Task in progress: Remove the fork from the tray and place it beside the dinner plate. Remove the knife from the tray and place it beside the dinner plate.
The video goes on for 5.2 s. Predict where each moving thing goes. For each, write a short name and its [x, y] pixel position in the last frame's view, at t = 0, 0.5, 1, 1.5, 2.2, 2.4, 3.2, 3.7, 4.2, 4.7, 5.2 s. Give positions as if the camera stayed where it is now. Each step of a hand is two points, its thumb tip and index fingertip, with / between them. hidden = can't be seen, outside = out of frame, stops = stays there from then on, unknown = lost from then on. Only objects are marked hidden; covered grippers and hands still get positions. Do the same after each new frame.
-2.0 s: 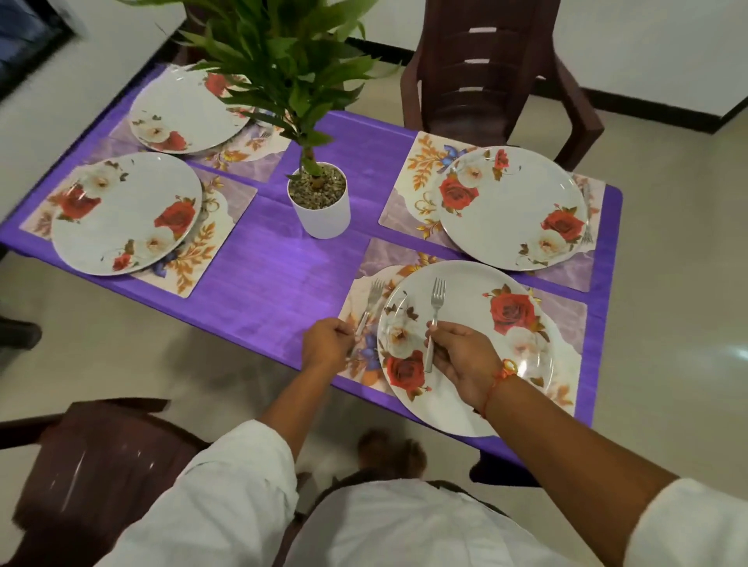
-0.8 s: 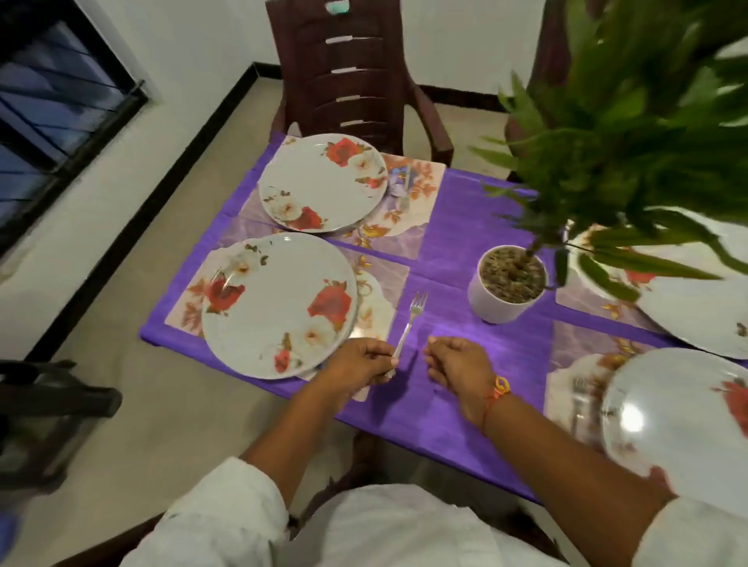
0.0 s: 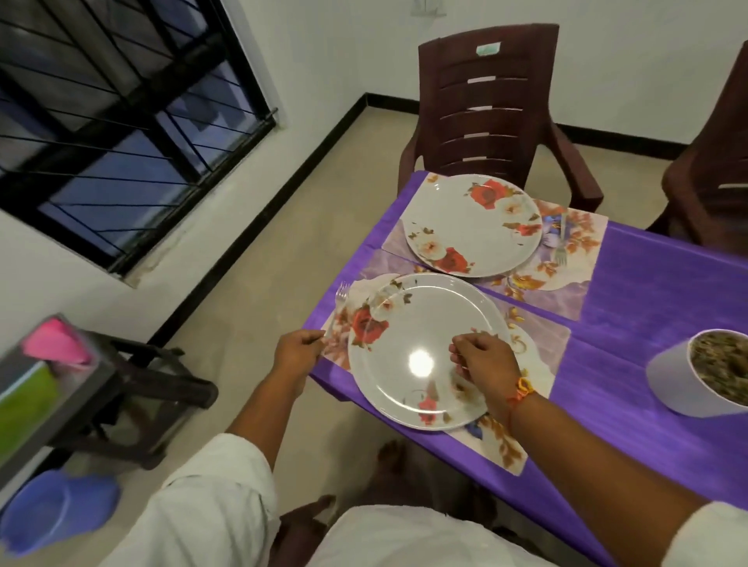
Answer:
steel fork: [334, 310] [355, 319] stops
left hand: [324, 345]/[322, 340] [331, 339]/[330, 340] [327, 333]/[320, 335] [211, 299]/[213, 309] [30, 379]/[34, 383] [11, 381]/[18, 383] [60, 385]/[65, 384] [74, 388]/[77, 388] [74, 384]/[79, 386] [74, 373]/[82, 375] [67, 376]/[72, 375]
right hand: [462, 336]/[453, 340] [410, 307]/[405, 308] [386, 304]/[377, 308] [236, 275]/[245, 287] [25, 341]/[34, 344] [16, 349]/[25, 353] [81, 371]/[88, 372] [97, 373]/[105, 368] [93, 370]/[98, 372] [77, 370]/[77, 375] [69, 373]/[74, 374]

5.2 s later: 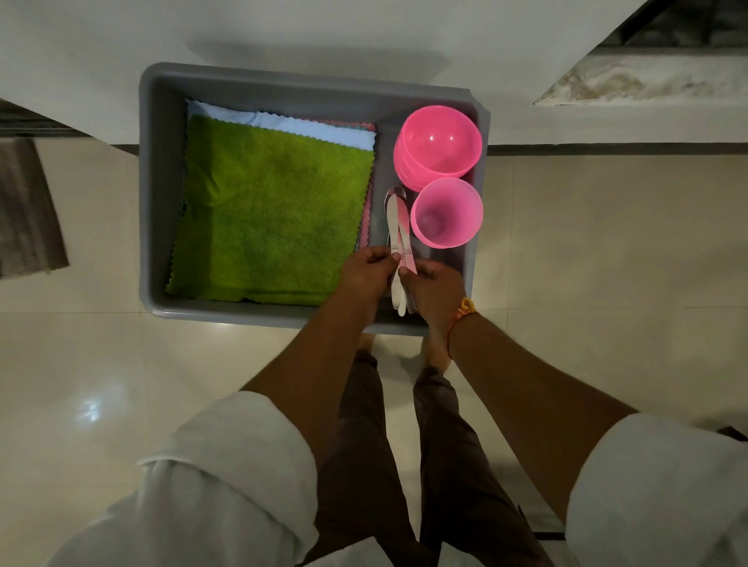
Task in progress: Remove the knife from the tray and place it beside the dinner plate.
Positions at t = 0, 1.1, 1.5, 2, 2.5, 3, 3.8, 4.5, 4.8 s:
steel table knife: hidden [366, 240] [507, 244] outside outside outside outside outside outside
steel table knife: hidden [334, 250] [434, 274] outside outside outside outside outside outside
left hand: [396, 261]/[397, 258] [352, 270]/[355, 259] [474, 304]/[492, 283] outside outside outside outside outside outside
right hand: [405, 268]/[402, 262] [355, 271]/[351, 271] [513, 319]/[485, 315] outside outside outside outside outside outside

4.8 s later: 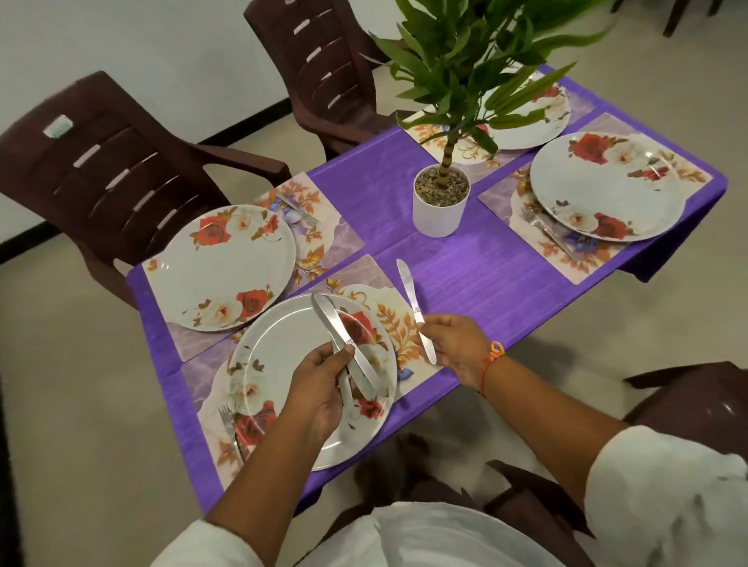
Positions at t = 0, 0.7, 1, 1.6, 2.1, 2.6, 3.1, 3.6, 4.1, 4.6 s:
steel table knife: [416, 311] [401, 323] [402, 329] [401, 330] [395, 322] stops
steel table knife: [352, 344] [349, 348] [351, 345] [373, 336] [461, 300] [572, 204] [659, 159] [661, 157] [653, 161] [657, 166]
steel table knife: [347, 348] [338, 353] [337, 351] [359, 339] [458, 293] [582, 194] [598, 170] [665, 139] [714, 133] [713, 104]
steel table knife: [340, 357] [335, 360] [338, 357] [356, 343] [448, 305] [559, 217] [574, 192] [636, 161] [684, 159] [678, 131]
left hand: [355, 351]/[354, 344] [351, 353]/[349, 346] [354, 348]/[350, 340] [371, 337]/[366, 325] [466, 298]/[461, 298] [573, 212]/[564, 215] [588, 186]/[581, 190] [645, 155]/[638, 159] [692, 150]/[682, 157] [684, 120]/[676, 128]
right hand: [417, 327]/[415, 326] [404, 331]/[406, 338] [403, 337]/[407, 339] [414, 334]/[414, 339] [456, 284]/[458, 293] [574, 191]/[568, 202] [662, 149]/[662, 158] [661, 146]/[667, 147] [653, 150]/[668, 155] [674, 104]/[669, 121]

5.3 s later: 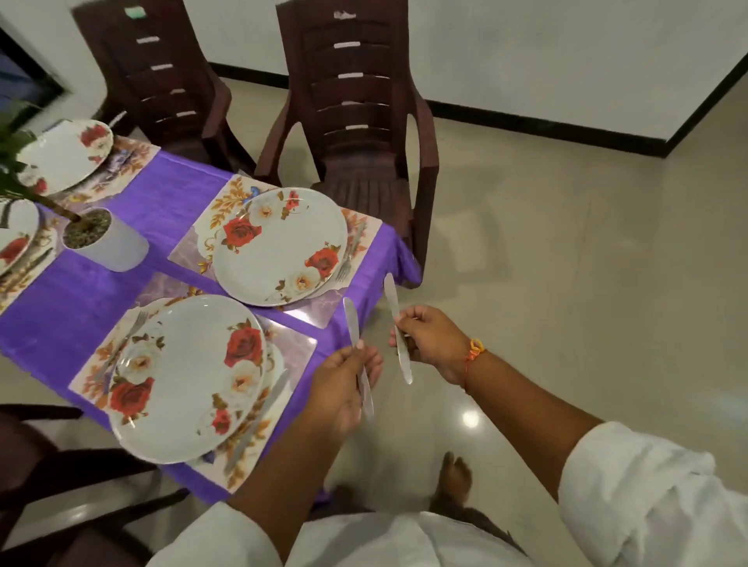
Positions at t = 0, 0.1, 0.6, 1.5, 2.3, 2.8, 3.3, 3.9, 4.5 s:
steel table knife: [399, 329] [412, 305] [375, 235] [257, 198] [220, 211] stops
steel table knife: [359, 355] [365, 342] [348, 269] [288, 219] [282, 208] [291, 178] [345, 105] outside outside
left hand: [365, 346]/[371, 346] [369, 331]/[377, 331] [346, 260]/[348, 260] [283, 219]/[286, 216] [277, 206]/[281, 209] [293, 173]/[294, 173] [351, 102]/[351, 103] outside outside
right hand: [400, 317]/[397, 322] [413, 299]/[410, 304] [382, 234]/[379, 239] [270, 194]/[274, 196] [218, 200]/[223, 202] [271, 171]/[281, 177] [358, 102]/[357, 108] outside outside

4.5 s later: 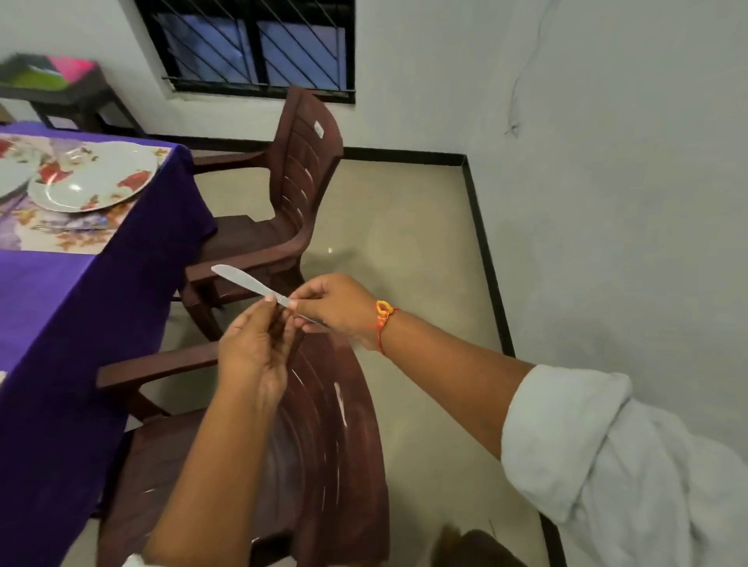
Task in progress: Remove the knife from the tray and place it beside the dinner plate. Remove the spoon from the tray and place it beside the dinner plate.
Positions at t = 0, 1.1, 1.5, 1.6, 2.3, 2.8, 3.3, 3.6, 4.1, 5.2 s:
steel table knife: [269, 295] [301, 119] [271, 70] [264, 62] [225, 57] [169, 95] [138, 120] [130, 135] [137, 146] hidden
left hand: [277, 300]/[279, 299] [305, 119]/[306, 123] [267, 84]/[269, 90] [260, 80]/[262, 86] [224, 74]/[228, 81] [183, 110]/[185, 117] [160, 122]/[158, 125] [156, 137]/[154, 139] [158, 148]/[159, 152] [46, 77]/[53, 79]
right hand: [291, 303]/[287, 307] [312, 118]/[313, 123] [280, 74]/[282, 73] [273, 69]/[275, 68] [234, 62]/[235, 58] [179, 99]/[174, 96] [149, 130]/[146, 125] [133, 139]/[127, 132] [131, 146]/[129, 145] [33, 65]/[46, 74]

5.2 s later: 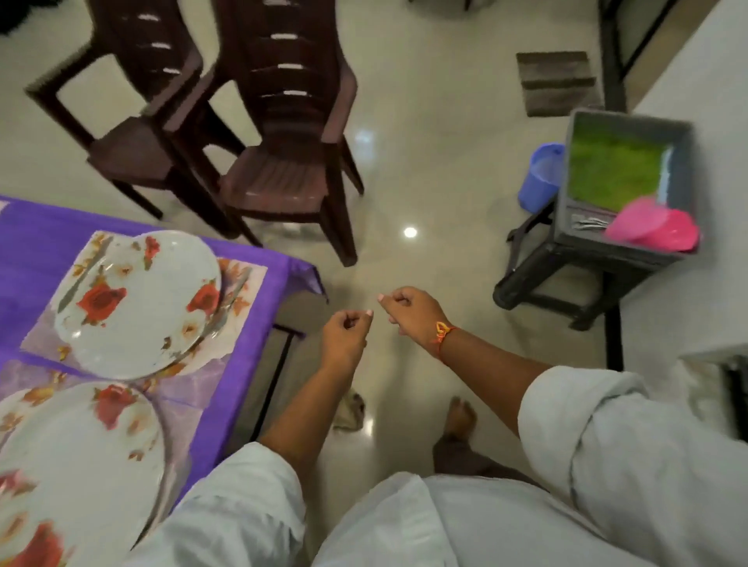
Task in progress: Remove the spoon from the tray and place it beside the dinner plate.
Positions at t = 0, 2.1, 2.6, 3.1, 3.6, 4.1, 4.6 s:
bunch of steel spoons: [590, 221] [629, 201] [643, 165] [662, 119] [557, 118] [352, 152] [219, 240]
steel spoon: hidden hidden hidden [648, 145] [550, 141] [360, 166] [229, 222]
left hand: [370, 313]/[367, 323] [591, 222]/[587, 224] unknown

